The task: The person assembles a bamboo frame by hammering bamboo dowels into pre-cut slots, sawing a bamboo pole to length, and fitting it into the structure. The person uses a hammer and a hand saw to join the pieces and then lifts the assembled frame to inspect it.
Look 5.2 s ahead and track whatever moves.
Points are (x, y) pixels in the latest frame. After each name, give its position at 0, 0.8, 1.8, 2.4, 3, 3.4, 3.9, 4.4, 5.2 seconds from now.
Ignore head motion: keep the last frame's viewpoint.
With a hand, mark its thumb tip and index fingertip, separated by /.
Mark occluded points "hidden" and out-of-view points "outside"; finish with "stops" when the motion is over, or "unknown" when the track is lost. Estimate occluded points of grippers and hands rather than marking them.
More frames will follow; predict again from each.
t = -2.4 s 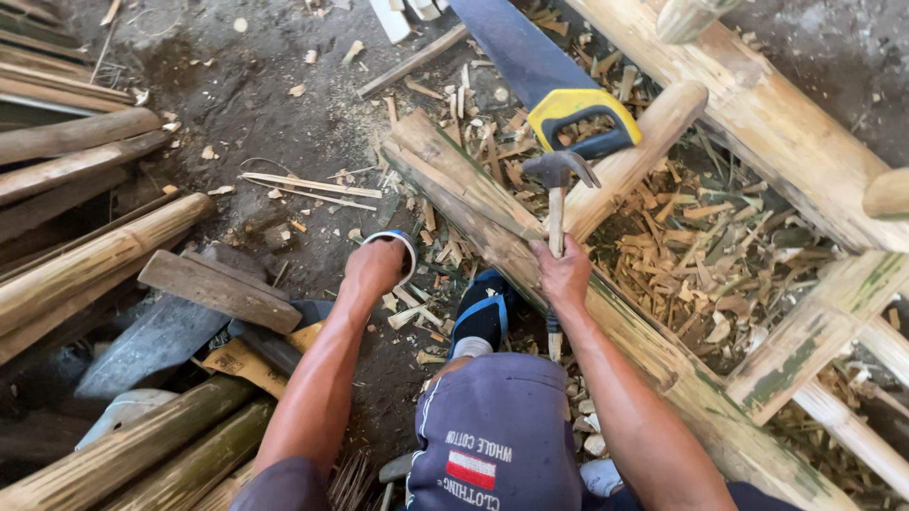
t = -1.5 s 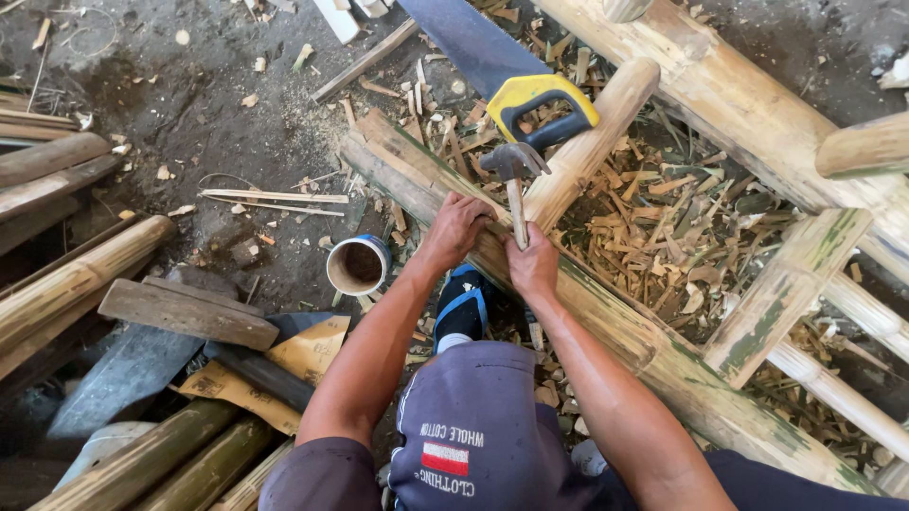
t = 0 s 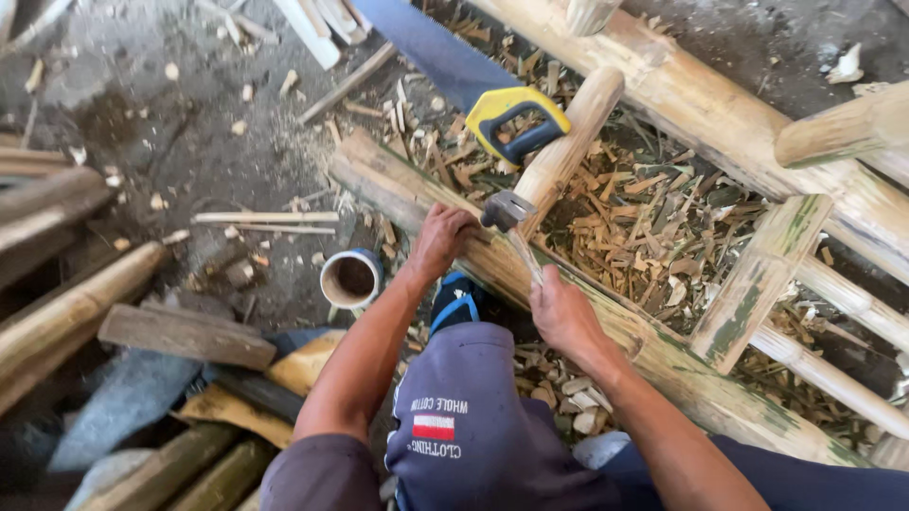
claw hammer: (530, 263) (617, 256) (567, 234) (591, 313) (590, 323) (574, 315) (567, 312) (598, 335) (593, 325)
thin bamboo strip: (483, 234) (607, 168) (580, 165) (583, 166) (580, 163) (577, 167) stops
left hand: (471, 232)/(473, 229) (648, 146)/(663, 90) (550, 208)/(568, 191) (550, 211)/(567, 195) (547, 210)/(562, 196) (547, 208)/(558, 197) (550, 207)/(562, 194) (599, 153)/(612, 95) (599, 149)/(590, 68)
right hand: (531, 289)/(544, 286) (593, 250)/(605, 252) (543, 219)/(554, 219) (596, 306)/(590, 304) (587, 305)/(584, 302) (594, 299)/(588, 299) (565, 294)/(556, 289) (603, 321)/(597, 315) (590, 306)/(586, 306)

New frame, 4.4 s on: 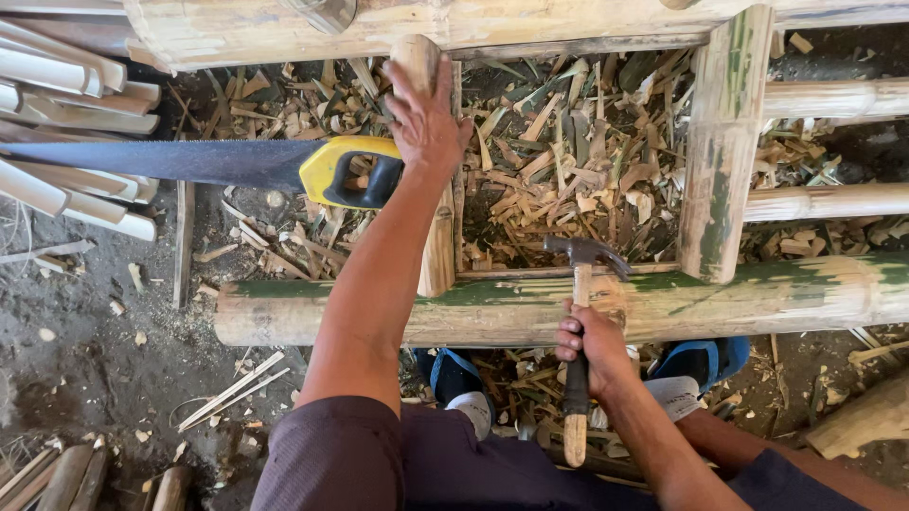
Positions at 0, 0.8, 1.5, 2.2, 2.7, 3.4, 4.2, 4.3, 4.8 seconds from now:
claw hammer: (579, 326) (568, 324) (550, 327) (523, 155) (601, 180) (559, 234) (634, 228) (562, 243) (539, 246)
left hand: (468, 128)/(435, 57) (463, 127)/(385, 56) (467, 127)/(390, 60) (468, 135)/(389, 68) stops
right hand: (576, 308)/(568, 303) (554, 306)/(551, 304) (536, 306)/(531, 310) (514, 166)/(515, 165) (597, 171)/(587, 164) (561, 221)/(550, 223) (611, 219)/(603, 214) (558, 238)/(557, 230) (537, 235)/(529, 242)

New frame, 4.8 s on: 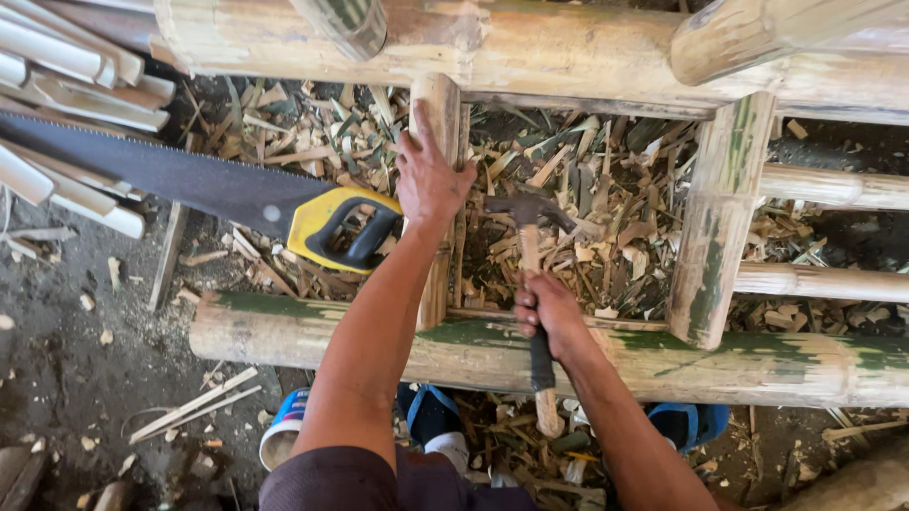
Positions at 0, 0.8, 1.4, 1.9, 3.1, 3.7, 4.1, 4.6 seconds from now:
claw hammer: (534, 291) (547, 289) (609, 238) (515, 225) (545, 349) (523, 354) (405, 425) (450, 422)
left hand: (468, 171)/(408, 102) (468, 169)/(407, 102) (475, 188)/(420, 102) (471, 189)/(418, 102) (470, 251)/(416, 175) (420, 255)/(402, 215) (326, 412)/(326, 412) (324, 405)/(326, 401)
right hand: (533, 280)/(524, 286) (540, 277)/(531, 276) (602, 222)/(598, 221) (534, 221)/(528, 218) (537, 328)/(534, 334) (510, 334)/(507, 337) (385, 425)/(394, 422) (428, 421)/(437, 420)

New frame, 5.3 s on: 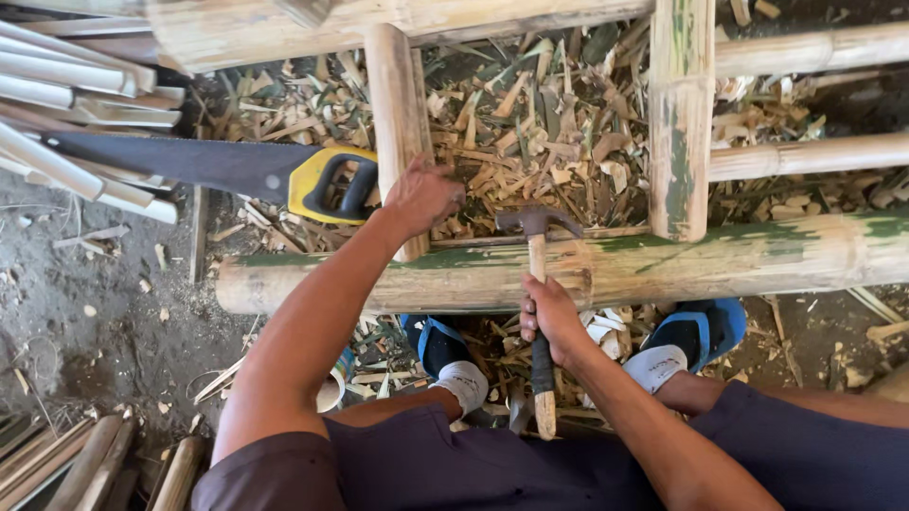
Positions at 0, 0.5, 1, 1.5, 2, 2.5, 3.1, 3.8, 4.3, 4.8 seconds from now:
claw hammer: (538, 301) (524, 285) (528, 285) (508, 290) (548, 278) (535, 302) (548, 274) (481, 286) (452, 233) (443, 234)
left hand: (454, 207)/(451, 202) (444, 223)/(445, 221) (442, 220)/(443, 222) (439, 220)/(444, 220) (440, 195)/(446, 185) (435, 186)/(429, 139) (435, 187)/(428, 141) (433, 176)/(428, 142) (252, 176)/(249, 169) (192, 239)/(194, 238)
right hand: (526, 279)/(532, 290) (521, 269)/(515, 275) (524, 269)/(520, 269) (506, 275)/(506, 277) (535, 267)/(531, 267) (522, 270)/(522, 271) (540, 254)/(538, 255) (473, 269)/(470, 274) (448, 230)/(449, 189) (284, 285)/(272, 271)

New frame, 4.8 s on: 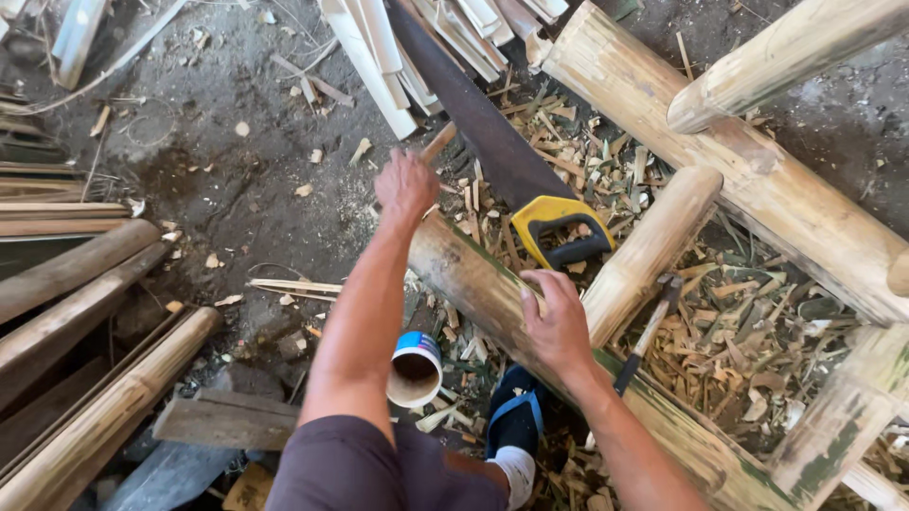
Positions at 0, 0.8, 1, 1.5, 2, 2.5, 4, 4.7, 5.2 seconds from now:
flat brownish bamboo strip: (429, 153) (839, 351) (842, 385) (788, 379) (789, 384) (786, 380) (799, 386) (797, 386) (595, 217)
left hand: (421, 168)/(413, 165) (774, 368)/(775, 335) (814, 400)/(799, 369) (791, 393)/(769, 372) (792, 398)/(772, 377) (778, 391)/(759, 399) (807, 400)/(787, 375) (810, 402)/(781, 371) (600, 233)/(584, 221)
right hand: (527, 294)/(527, 275) (797, 418)/(807, 413) (829, 470)/(846, 465) (825, 497)/(825, 496) (826, 498)/(829, 497) (822, 495)/(829, 495) (815, 496)/(828, 497) (815, 495)/(826, 497) (624, 330)/(616, 315)

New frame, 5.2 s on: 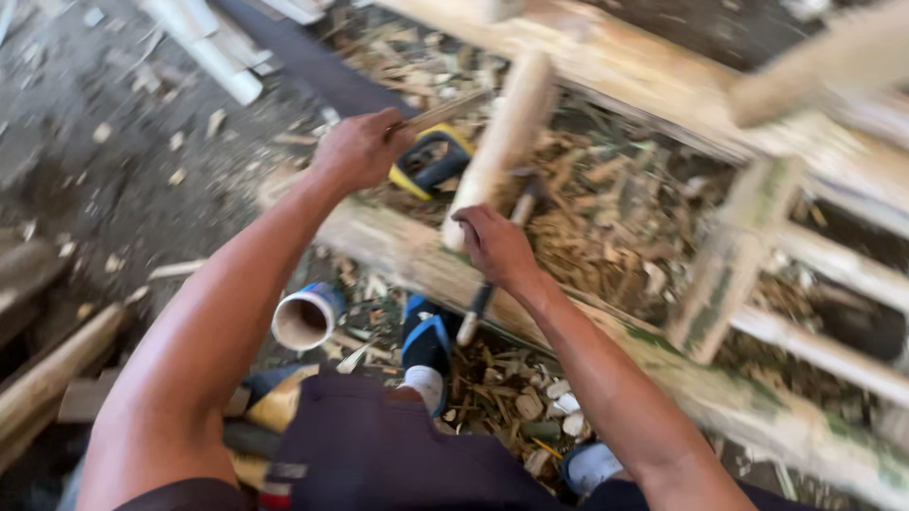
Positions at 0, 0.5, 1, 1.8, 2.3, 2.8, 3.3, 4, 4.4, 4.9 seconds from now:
yellow-handled hand saw: (341, 85) (341, 85) (319, 182) (297, 239) (278, 233) (268, 221) (256, 214) (283, 228) (298, 244) (263, 223)
flat brownish bamboo strip: (405, 125) (250, 262) (263, 256) (260, 259) (265, 257) (263, 256) (260, 261) (264, 249) (261, 258) (259, 261)
left hand: (407, 138)/(398, 132) (265, 219)/(268, 225) (265, 208)/(260, 195) (260, 200)/(271, 199) (260, 199)/(275, 204) (259, 197)/(271, 198) (260, 206)/(265, 200) (252, 266)/(263, 257) (262, 195)/(264, 190) (267, 204)/(275, 202)
right hand: (472, 230)/(462, 218) (433, 200)/(416, 173) (384, 261)/(382, 248) (407, 299)/(400, 285) (389, 300)/(382, 289) (369, 285)/(362, 275) (358, 279)/(343, 266) (382, 303)/(381, 292) (387, 307)/(386, 296) (353, 290)/(350, 277)

